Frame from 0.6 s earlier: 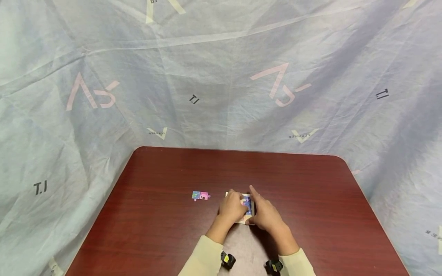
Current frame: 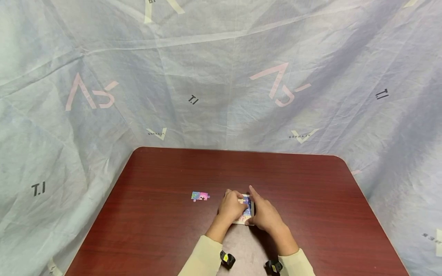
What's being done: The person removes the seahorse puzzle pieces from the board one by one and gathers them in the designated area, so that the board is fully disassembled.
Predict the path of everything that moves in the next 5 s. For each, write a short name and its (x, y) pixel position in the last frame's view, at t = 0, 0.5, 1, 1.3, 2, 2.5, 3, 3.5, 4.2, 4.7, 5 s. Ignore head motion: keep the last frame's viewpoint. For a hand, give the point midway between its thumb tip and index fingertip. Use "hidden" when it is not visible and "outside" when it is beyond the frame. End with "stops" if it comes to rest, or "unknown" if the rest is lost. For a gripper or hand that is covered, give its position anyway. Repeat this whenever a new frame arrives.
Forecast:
blue corner puzzle piece: (247, 201) (247, 201) (248, 200) (247, 200) (244, 196) (240, 194) (233, 196) (224, 197) (216, 196) stops
left hand: (248, 202) (247, 202) (247, 202) (249, 201) (247, 200) (241, 196) (234, 194) (225, 195) (216, 194) stops

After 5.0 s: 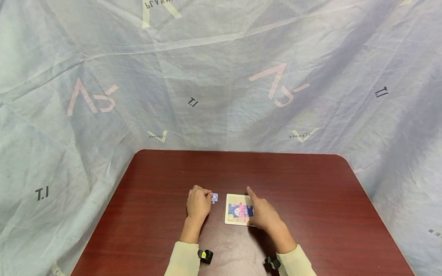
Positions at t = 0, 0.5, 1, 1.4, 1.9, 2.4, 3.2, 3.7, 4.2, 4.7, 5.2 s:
left hand: (214, 194) (213, 193) (214, 194) (228, 202) (235, 207) stops
right hand: (251, 206) (250, 206) (250, 206) (250, 207) (250, 216) (250, 216) (243, 212) stops

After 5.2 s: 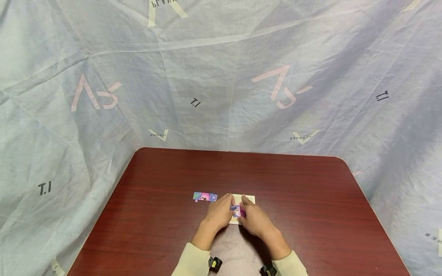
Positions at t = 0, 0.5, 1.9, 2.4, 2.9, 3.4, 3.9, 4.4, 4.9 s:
blue and white edge puzzle piece: (233, 208) (233, 208) (233, 209) (233, 208) (229, 205) (224, 203) (219, 205) (211, 209) (201, 210)
left hand: (236, 209) (236, 209) (237, 211) (236, 212) (234, 207) (228, 204) (224, 203) (214, 205) (204, 204)

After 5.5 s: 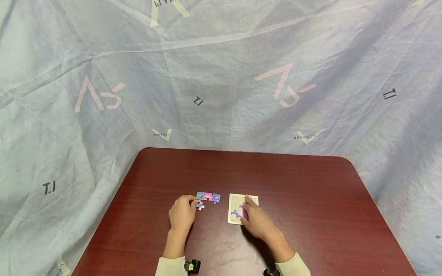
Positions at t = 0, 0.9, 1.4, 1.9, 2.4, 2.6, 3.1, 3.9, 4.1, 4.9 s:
left hand: (199, 201) (199, 198) (206, 200) (223, 206) (234, 214) stops

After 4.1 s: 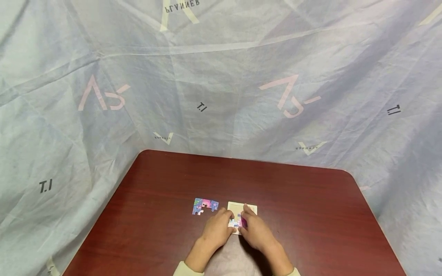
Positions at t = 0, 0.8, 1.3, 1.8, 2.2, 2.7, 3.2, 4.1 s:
blue and sand-colored corner puzzle piece: (233, 224) (232, 222) (232, 222) (232, 221) (232, 221) (229, 220) (222, 216) (209, 219)
left hand: (236, 225) (236, 223) (236, 223) (235, 222) (235, 221) (235, 220) (227, 217) (213, 215)

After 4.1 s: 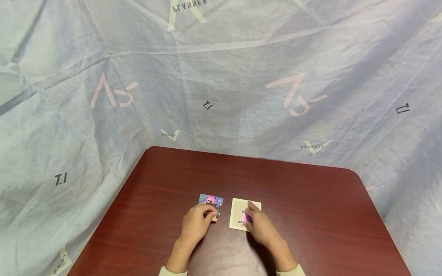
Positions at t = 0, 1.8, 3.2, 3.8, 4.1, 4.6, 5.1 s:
blue and sand-colored corner puzzle piece: (215, 216) (201, 214) stops
left hand: (218, 213) (202, 210) (230, 218) (245, 224) stops

